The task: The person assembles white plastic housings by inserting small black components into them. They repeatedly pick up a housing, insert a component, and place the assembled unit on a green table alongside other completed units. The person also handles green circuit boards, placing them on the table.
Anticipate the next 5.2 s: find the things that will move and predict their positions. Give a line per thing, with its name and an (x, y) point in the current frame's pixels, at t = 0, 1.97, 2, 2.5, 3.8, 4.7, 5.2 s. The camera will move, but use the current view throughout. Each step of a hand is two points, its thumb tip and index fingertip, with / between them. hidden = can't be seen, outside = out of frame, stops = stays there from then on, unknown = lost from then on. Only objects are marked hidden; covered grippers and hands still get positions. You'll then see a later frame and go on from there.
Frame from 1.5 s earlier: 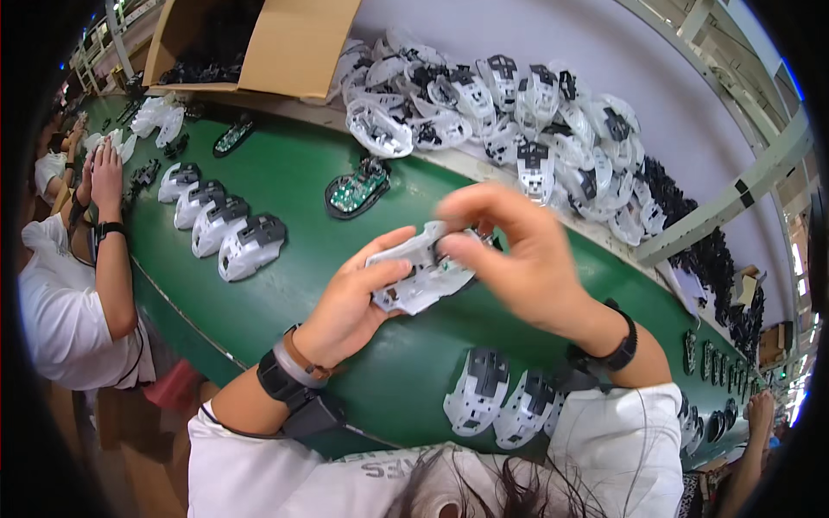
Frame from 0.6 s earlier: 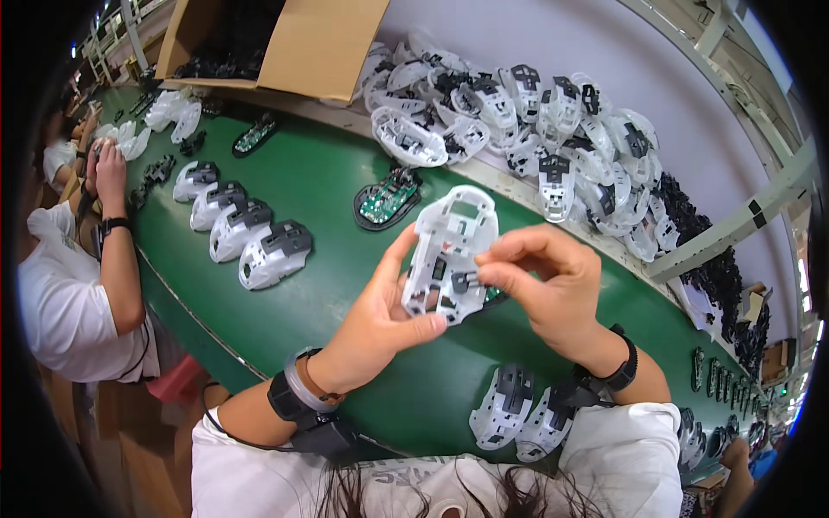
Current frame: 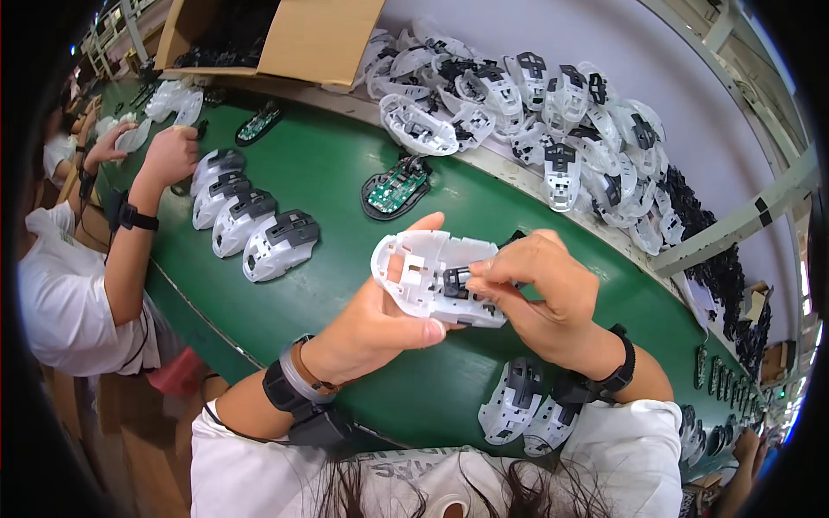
white mouse housing with dark top: (438, 277) (432, 312) (436, 316) (426, 311) (489, 403) stops
white mouse housing with dark top: (280, 245) (280, 245) (280, 245) (280, 245) (280, 245) (403, 292) (384, 273)
small black plastic insert: (457, 282) hidden hidden (437, 304) hidden hidden hidden
small black plastic insert: hidden hidden hidden hidden hidden (419, 286) (397, 273)
left hand: (445, 324)/(438, 220) (431, 324)/(452, 282) (431, 326)/(456, 285) (413, 322)/(438, 274) (396, 367)/(437, 303) (364, 253)/(427, 234) (385, 280)/(395, 223)
right hand: (477, 289)/(487, 278) (449, 354)/(432, 335) (453, 361)/(437, 347) (448, 322)/(453, 270) (461, 119)/(471, 124) (451, 290)/(459, 273) (428, 280)/(435, 270)

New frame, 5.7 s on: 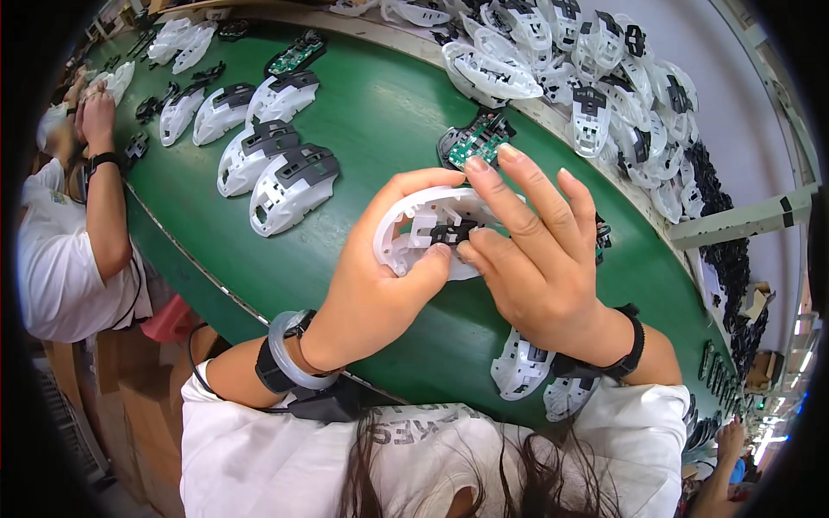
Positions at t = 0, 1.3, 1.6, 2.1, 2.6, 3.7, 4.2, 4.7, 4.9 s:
white mouse housing with dark top: (438, 233) (486, 353) stops
white mouse housing with dark top: (492, 71) (492, 71) (478, 71) (449, 168) (410, 185) (417, 191) (410, 209) (402, 207) (389, 205)
small black plastic insert: hidden hidden hidden (439, 154) (417, 179) (417, 178) (416, 214) (407, 205) (393, 204)
left hand: (444, 253)/(458, 177) (443, 367)/(503, 336) (426, 278)/(458, 236) (414, 168)/(430, 117) (445, 248)/(409, 129) (410, 215)/(407, 155) (406, 222)/(425, 177) (398, 229)/(413, 156) (382, 222)/(392, 159)
right hand: (478, 246)/(500, 248) (536, 71)/(554, 40) (485, 87)/(504, 49) (467, 212)/(477, 112) (436, 205)/(430, 166) (445, 199)/(444, 170) (462, 237)/(450, 212) (458, 232)/(458, 221) (441, 237)/(439, 220)

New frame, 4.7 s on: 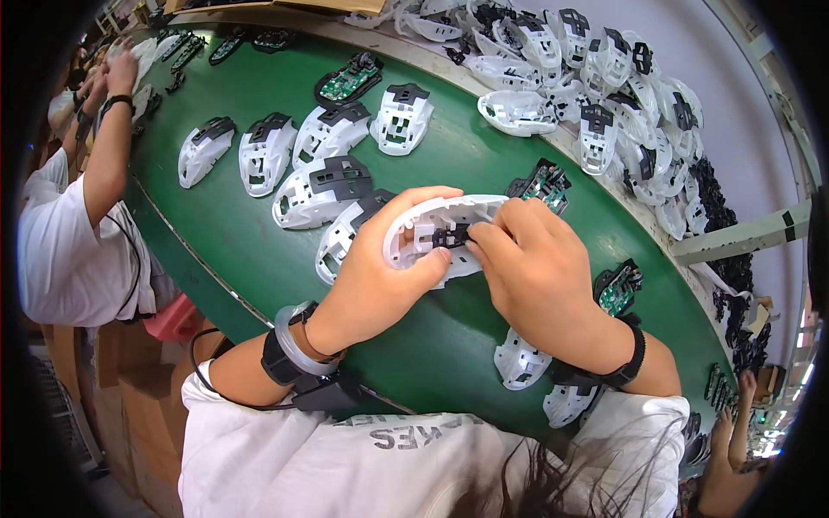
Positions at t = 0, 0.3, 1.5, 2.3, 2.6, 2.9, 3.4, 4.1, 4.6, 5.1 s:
white mouse housing with dark top: (447, 237) (434, 234) (415, 243) (395, 230) (389, 231) (390, 244) (385, 235) (358, 257) (488, 415) (488, 415)
white mouse housing with dark top: (347, 238) (347, 238) (347, 238) (347, 238) (347, 238) (347, 238) (347, 238) (347, 238) (347, 238) (390, 282)
white mouse housing with dark top: (402, 119) (402, 119) (402, 119) (402, 119) (402, 119) (402, 119) (402, 119) (402, 119) (402, 119) (432, 127)
small black plastic insert: (451, 236) (439, 234) (424, 246) (408, 235) (405, 236) (408, 249) (399, 243) hidden hidden hidden
left hand: (446, 257)/(457, 193) (432, 251)/(439, 196) (410, 265)/(426, 203) (393, 250)/(408, 188) (383, 254)/(406, 194) (388, 265)/(402, 201) (378, 256)/(402, 201) (389, 283)/(412, 237) (396, 292)/(420, 159) (368, 330)/(396, 260)
right hand: (493, 259)/(494, 250) (478, 263)/(479, 249) (463, 260)/(466, 235) (442, 257)/(445, 243) (437, 252)/(472, 205) (433, 262)/(460, 205) (423, 261)/(444, 201) (402, 320)/(384, 288) (458, 179)/(483, 121) (431, 169)/(440, 113)

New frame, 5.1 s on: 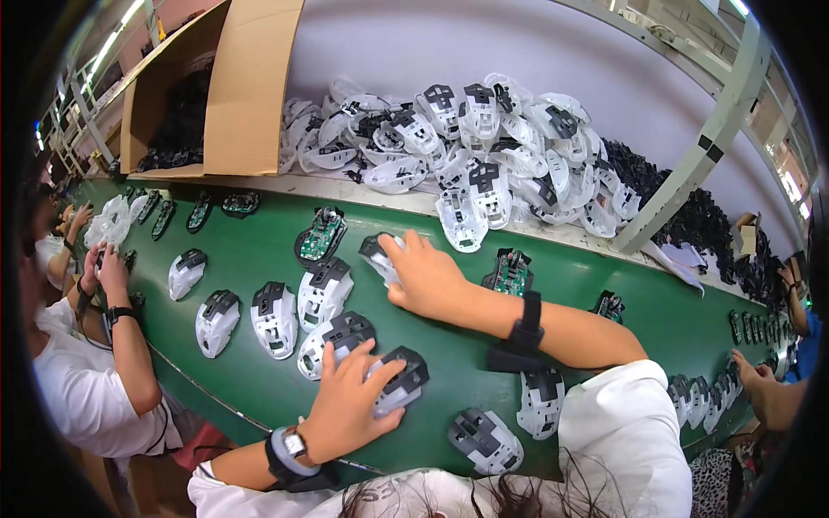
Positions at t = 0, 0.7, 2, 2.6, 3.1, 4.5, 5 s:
white mouse housing with dark top: (399, 379) (446, 106) hidden hidden hidden hidden hidden
white mouse housing with dark top: (385, 256) (541, 93) hidden hidden hidden hidden hidden
white mouse housing with dark top: (334, 344) (334, 344) (340, 322) (374, 339) (371, 326) (342, 356) (414, 388)
small black plastic insert: hidden hidden (398, 229) (371, 307) (385, 329) hidden hidden
left hand: (397, 415)/(397, 364) (468, 81)/(434, 46) (337, 316)/(347, 284) (362, 307)/(381, 286) (351, 318)/(377, 288) (361, 363)/(361, 336) (403, 440)/(434, 374)
right hand: (397, 287)/(387, 242) (540, 80)/(550, 55) (399, 210)/(392, 209) (382, 306)/(369, 289) (410, 329)/(405, 313) (376, 381)/(359, 367) (334, 167)/(334, 164)

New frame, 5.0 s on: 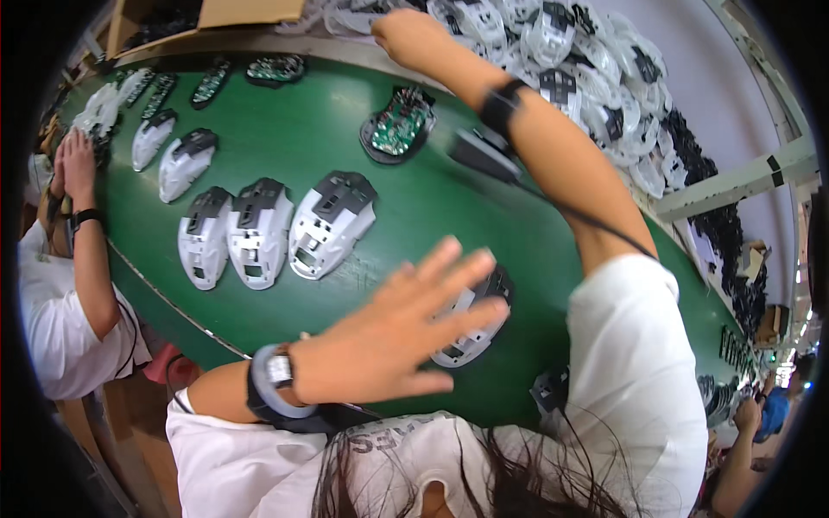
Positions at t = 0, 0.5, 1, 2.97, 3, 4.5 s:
white mouse housing with dark top: (332, 223) (354, 214) (393, 226) (375, 251) (371, 252) (466, 354)
white mouse housing with dark top: (259, 232) (259, 232) (259, 232) (259, 232) (259, 232) (288, 250)
small black plastic insert: hidden (420, 99) (401, 216) (376, 249) (369, 247) hidden
left hand: (438, 375)/(498, 306) (359, 213)/(363, 168) (381, 238)/(391, 172) (362, 266)/(373, 206) (362, 264)/(372, 205) (310, 289)/(317, 233)
right hand: (379, 39)/(378, 36) (427, 93)/(431, 86) (432, 237)/(438, 218) (417, 274)/(420, 265) (416, 273)/(419, 264) (415, 48)/(420, 42)

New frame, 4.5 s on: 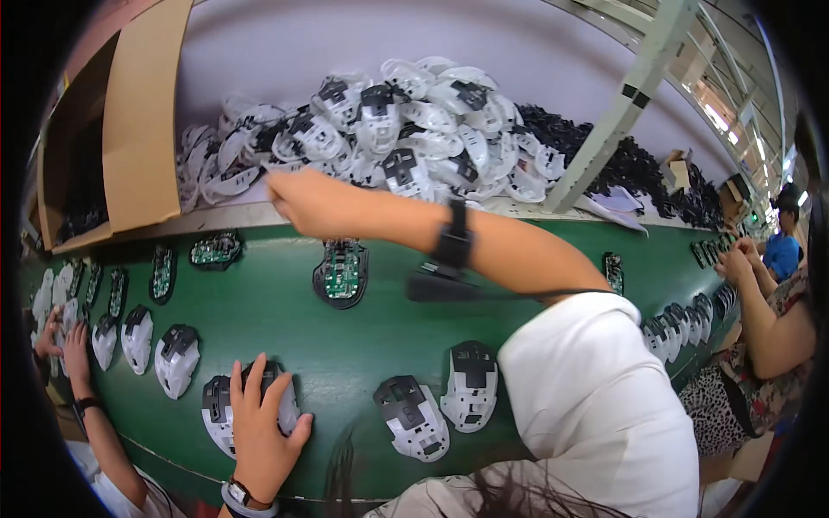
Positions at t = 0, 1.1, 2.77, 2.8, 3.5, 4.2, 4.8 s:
white mouse housing with dark top: (269, 401) (303, 381) (353, 419) (385, 422) (405, 413) stops
white mouse housing with dark top: (223, 414) (223, 414) (223, 414) (223, 414) (242, 426) (239, 427) (253, 424)
small black plastic insert: (263, 170) (312, 375) hidden hidden hidden hidden hidden
left hand: (300, 423)/(283, 382) (325, 375)/(311, 332) (372, 445)/(361, 398) (392, 450)/(389, 402) (275, 456)/(249, 418) (260, 451)/(244, 417) (326, 409)/(327, 342)
right hand: (283, 210)/(284, 202) (354, 383)/(315, 372) (454, 295)/(439, 271) (467, 257)/(457, 227) (561, 147)/(574, 124) (551, 160)/(561, 157) (618, 196)/(606, 191)

